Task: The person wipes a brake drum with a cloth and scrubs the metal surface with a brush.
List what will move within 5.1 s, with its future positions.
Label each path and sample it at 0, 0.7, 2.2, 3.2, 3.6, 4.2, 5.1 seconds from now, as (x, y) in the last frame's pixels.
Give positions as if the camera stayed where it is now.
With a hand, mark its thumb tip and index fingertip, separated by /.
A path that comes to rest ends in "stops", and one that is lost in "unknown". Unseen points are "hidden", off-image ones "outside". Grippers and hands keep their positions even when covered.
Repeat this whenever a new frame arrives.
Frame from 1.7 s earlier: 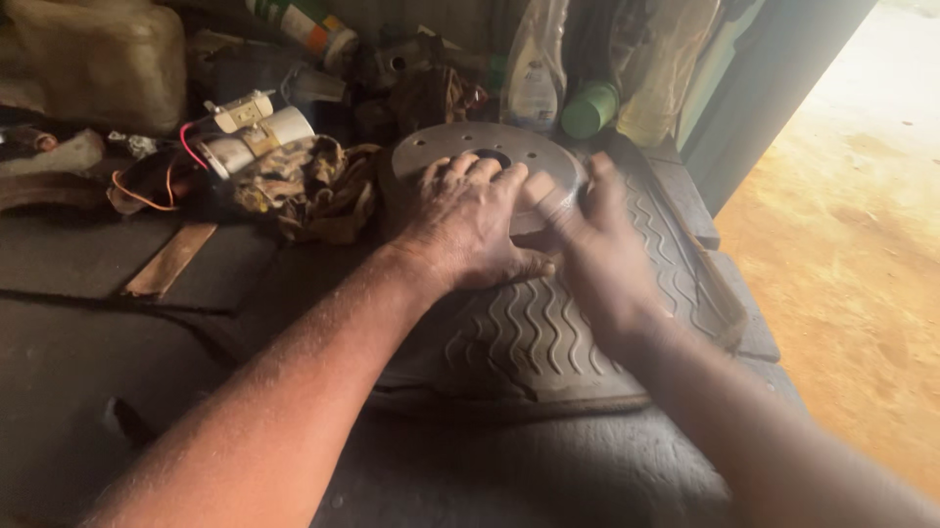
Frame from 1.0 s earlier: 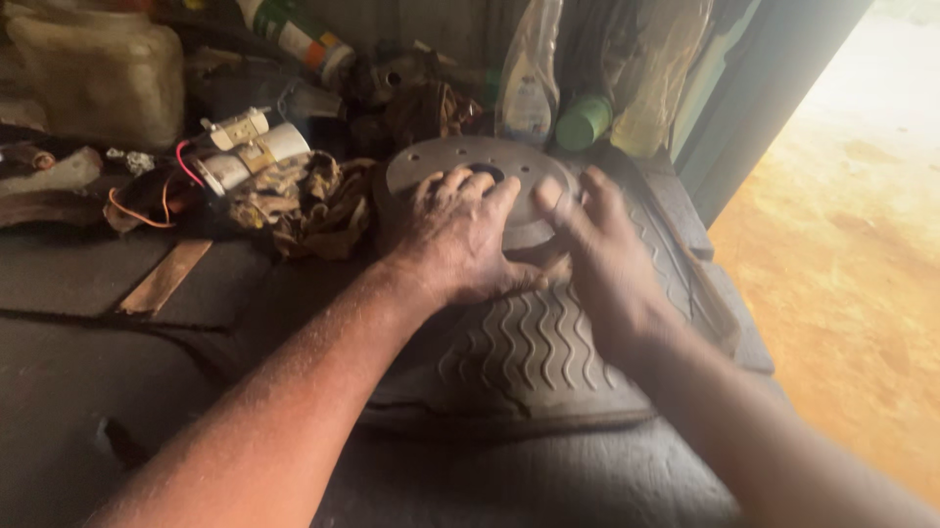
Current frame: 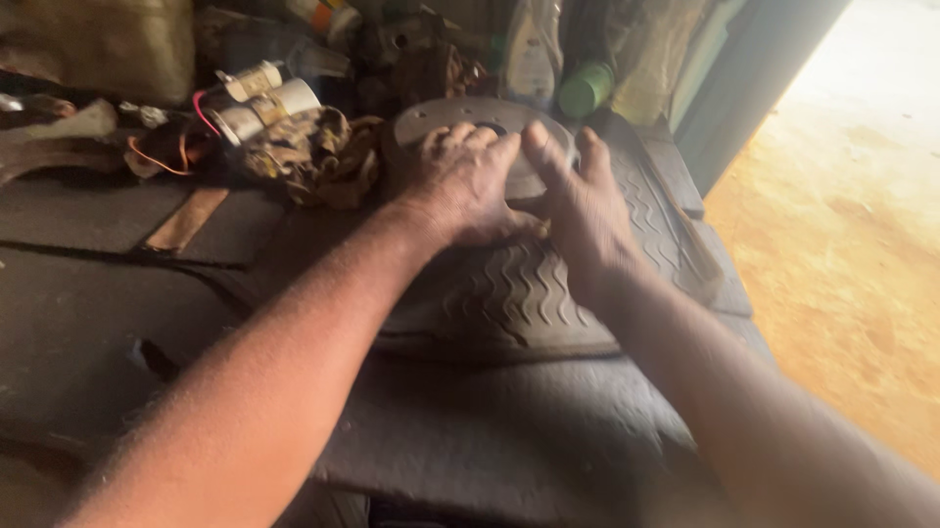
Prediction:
left hand: (542, 234)/(513, 138) (545, 233)/(513, 131) (522, 229)/(519, 126) (544, 230)/(517, 125) (522, 220)/(518, 123) (525, 212)/(516, 128) (525, 235)/(513, 123)
right hand: (534, 139)/(581, 136) (524, 149)/(556, 132) (491, 185)/(565, 126) (543, 130)/(590, 118) (486, 184)/(563, 135) (450, 202)/(545, 137) (502, 169)/(576, 140)

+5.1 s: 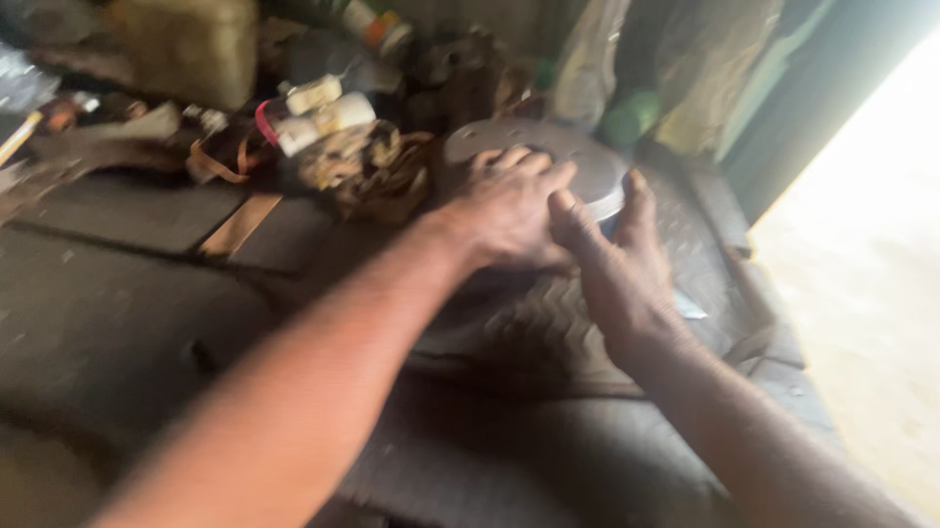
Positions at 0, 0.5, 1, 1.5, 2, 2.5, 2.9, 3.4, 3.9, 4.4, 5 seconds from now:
round metal brake drum: (530, 179) (513, 192) (513, 184) stops
small dark brown scrubbing cloth: hidden hidden hidden hidden (601, 221) (685, 177) (629, 215) (587, 247) (596, 220) hidden hidden
left hand: (570, 273)/(563, 161) (550, 266)/(525, 159) (568, 255)/(550, 164) (576, 253)/(548, 176) (577, 261)/(547, 173) (574, 260)/(548, 169) (570, 264)/(547, 167) (557, 271)/(543, 172) (555, 247)/(551, 160) (564, 255)/(549, 164) (565, 257)/(548, 162)
right hand: (559, 209)/(629, 182) (582, 180)/(641, 174) (554, 210)/(621, 176) (593, 174)/(634, 167) (581, 211)/(615, 197) (656, 182)/(697, 174) (613, 212)/(645, 197) (609, 201)/(612, 207) (573, 189)/(611, 175) (564, 184)/(609, 169) (546, 197)/(613, 168)

